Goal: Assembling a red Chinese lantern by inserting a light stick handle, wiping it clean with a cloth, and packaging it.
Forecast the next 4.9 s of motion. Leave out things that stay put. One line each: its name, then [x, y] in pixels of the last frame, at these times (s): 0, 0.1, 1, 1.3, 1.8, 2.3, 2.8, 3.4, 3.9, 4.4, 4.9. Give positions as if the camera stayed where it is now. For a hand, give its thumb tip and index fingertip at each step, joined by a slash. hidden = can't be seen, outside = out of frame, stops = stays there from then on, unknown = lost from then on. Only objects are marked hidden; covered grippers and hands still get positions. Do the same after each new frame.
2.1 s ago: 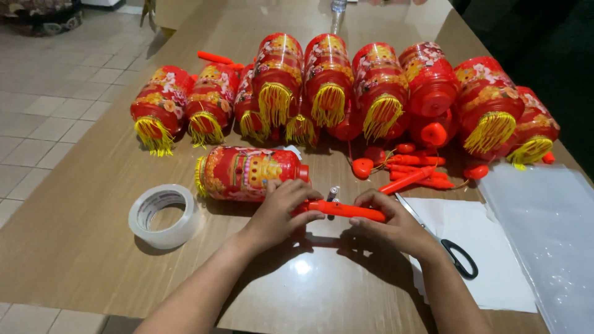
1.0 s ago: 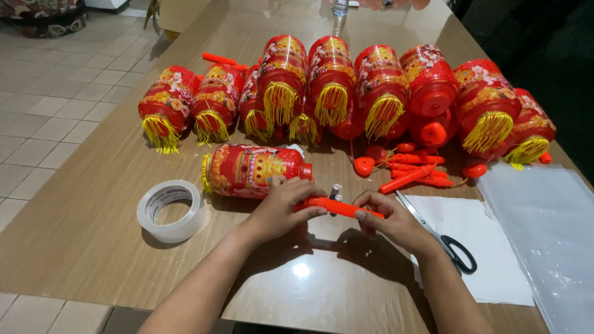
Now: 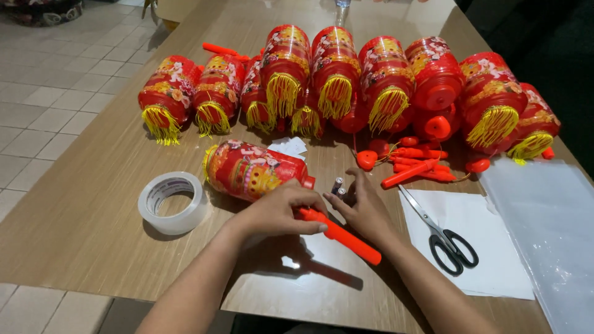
red lantern with yellow tassel: [257, 172] [257, 176] [254, 173] [254, 173] [254, 173] [254, 173] [290, 143] [308, 159] [316, 178] [310, 188] [302, 190]
red light stick handle: [341, 235] [340, 245] [341, 245] [341, 246] [341, 245] [346, 253] [352, 255] [347, 271] [342, 281] [355, 278] [355, 278]
pair of small batteries: [339, 188] [340, 189] [332, 143] [332, 143] stops
white wiping tissue: [289, 148] [289, 148] [289, 148] [289, 148] [289, 148] [289, 148] [289, 148] [233, 158] [235, 128] [324, 162] [319, 166]
left hand: [326, 232]/[323, 217] [325, 240]/[323, 226] [328, 243]/[323, 238] [327, 244]/[322, 237] [329, 247]/[323, 239] [330, 263]/[321, 249] [331, 263]/[330, 243] [241, 167]/[236, 151] [236, 142]/[231, 136] [323, 186]/[319, 159] [318, 186]/[314, 162]
right hand: [326, 198]/[347, 175] [323, 192]/[341, 178] [317, 145]/[334, 145] [317, 148]/[334, 134] [316, 151]/[338, 129] [288, 172]/[297, 142] [326, 168]/[335, 142] [339, 186]/[353, 147] [339, 210]/[350, 152] [324, 224]/[349, 159] [314, 235]/[341, 163]

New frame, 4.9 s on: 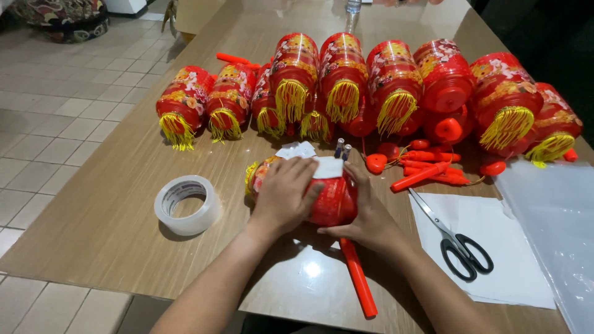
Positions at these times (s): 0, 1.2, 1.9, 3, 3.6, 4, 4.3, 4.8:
red lantern with yellow tassel: [306, 190] [289, 192] [298, 192] [297, 185] [304, 179] [300, 187] [303, 181] [299, 184]
white wiping tissue: [325, 168] [322, 178] [283, 156] [325, 171] [324, 168] [290, 150] [328, 173] [326, 171]
left hand: [324, 187]/[320, 164] [319, 185]/[316, 172] [301, 171]/[290, 155] [332, 195]/[323, 169] [336, 195]/[328, 167] [300, 168]/[291, 149] [336, 203]/[333, 175] [340, 203]/[332, 175]
right hand: [320, 236]/[346, 164] [306, 240]/[339, 167] [315, 235]/[338, 167] [317, 232]/[336, 179] [321, 222]/[342, 172] [313, 233]/[337, 175] [321, 232]/[343, 179] [323, 233]/[332, 183]

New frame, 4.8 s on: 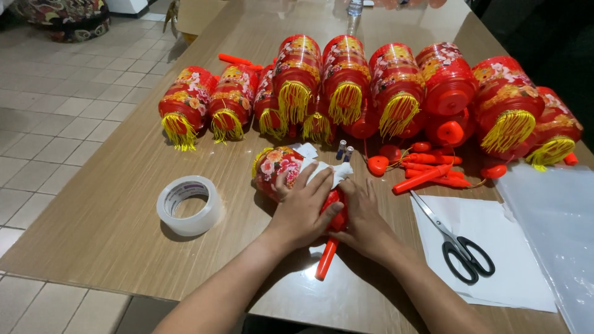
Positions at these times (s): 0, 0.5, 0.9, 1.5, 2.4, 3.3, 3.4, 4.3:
white wiping tissue: [329, 173] [294, 157] [312, 163] [325, 171] [291, 153] [296, 156] [328, 172] [337, 182]
left hand: [343, 204]/[335, 177] [303, 171]/[298, 157] [315, 180]/[309, 162] [331, 193]/[324, 170] [297, 167]/[292, 152] [304, 172]/[298, 156] [331, 194]/[327, 170] [332, 206]/[337, 179]
right hand: [325, 234]/[335, 185] [319, 238]/[338, 182] [329, 236]/[340, 181] [324, 239]/[346, 182] [322, 233]/[341, 178] [322, 234]/[346, 174] [320, 231]/[348, 176] [325, 228]/[356, 172]

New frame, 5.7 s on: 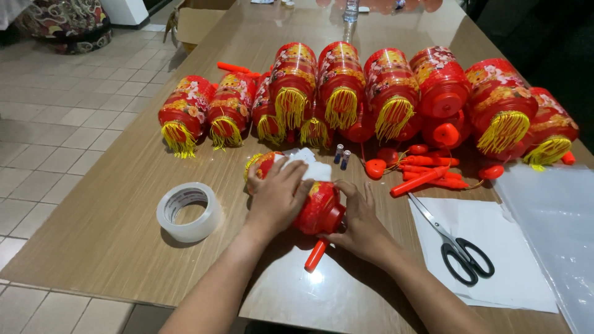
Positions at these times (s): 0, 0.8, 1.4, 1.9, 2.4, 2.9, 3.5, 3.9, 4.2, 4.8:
red lantern with yellow tassel: [299, 194] [307, 205] [309, 198] [322, 197] [330, 171] [323, 181] [323, 209] [332, 190] [337, 173] [322, 199]
white wiping tissue: [309, 168] [294, 164] [287, 158] [277, 150] [278, 172] [273, 154] [281, 167] [281, 174] [280, 180] [280, 157]
left hand: [311, 182]/[307, 168] [287, 167]/[288, 164] [278, 165]/[281, 159] [266, 164]/[274, 161] [279, 166]/[282, 157] [272, 161]/[274, 163] [275, 174]/[280, 171] [282, 168]/[288, 160] [285, 165]/[286, 159] [281, 165]/[279, 163]
right hand: [320, 239]/[334, 187] [313, 233]/[339, 187] [317, 238]/[341, 184] [367, 200]/[353, 179] [377, 181]/[371, 164] [340, 211]/[363, 172] [350, 237]/[355, 182] [389, 186]/[365, 169] [382, 184]/[380, 158] [345, 235]/[358, 179]

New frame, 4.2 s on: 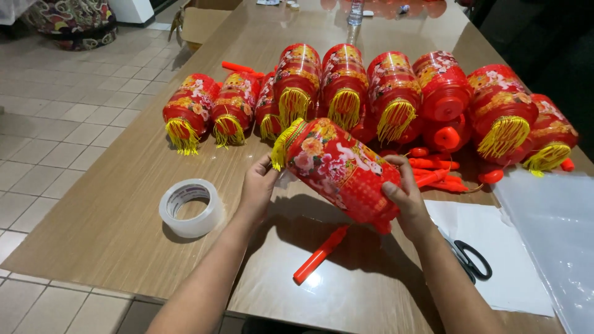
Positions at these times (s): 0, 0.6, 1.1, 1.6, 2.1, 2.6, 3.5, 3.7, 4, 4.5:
red lantern with yellow tassel: [341, 173] [325, 197] [339, 185] [339, 183] [344, 183] [345, 181] [343, 188] [344, 184] [345, 186] [331, 169]
white wiping tissue: [284, 178] [284, 156] [268, 142] [280, 145] [283, 147] [283, 150] [287, 149] [284, 147] [286, 147] [368, 216]
left hand: [289, 163]/[290, 157] [285, 163]/[283, 161] [262, 151]/[265, 154] [277, 157]/[282, 155] [279, 159]/[282, 156] [281, 160]/[284, 158] [283, 158]/[286, 155] [281, 159]/[283, 155] [282, 158]/[284, 154] [357, 226]/[361, 226]
right hand: [384, 183]/[383, 159] [347, 233]/[360, 179] [387, 197]/[376, 164] [373, 197]/[377, 164] [376, 193]/[380, 164] [374, 191]/[380, 166] [375, 194]/[376, 166] [378, 188]/[379, 165] [380, 186]/[375, 166] [372, 171]/[352, 181]

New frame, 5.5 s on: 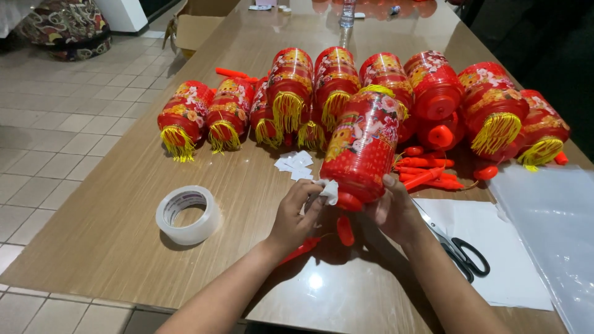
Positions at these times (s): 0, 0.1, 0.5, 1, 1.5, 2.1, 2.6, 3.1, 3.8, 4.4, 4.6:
red lantern with yellow tassel: [364, 147] [361, 148] [355, 148] [371, 149] [374, 157] [372, 163] [366, 166] [374, 162] [362, 167] stops
white wiping tissue: [326, 193] [327, 192] [343, 204] [326, 194] [327, 225] [304, 175] [305, 199] [302, 174] [325, 195] [306, 179] [330, 196]
left hand: [323, 198]/[326, 193] [320, 200]/[322, 194] [334, 214]/[333, 206] [322, 201]/[326, 198] [313, 190]/[333, 188] [344, 216]/[308, 177] [299, 175]/[331, 172] [284, 181]/[296, 172] [321, 211]/[326, 195] [299, 186]/[301, 180] [327, 211]/[330, 201]
right hand: [389, 165]/[355, 161] [384, 168]/[356, 162] [362, 184]/[367, 162] [400, 178]/[365, 171] [375, 210]/[364, 172] [364, 196]/[360, 171] [394, 169]/[361, 159] [408, 155]/[363, 156] [379, 168]/[353, 170] [391, 159]/[358, 164] [388, 161]/[360, 166]

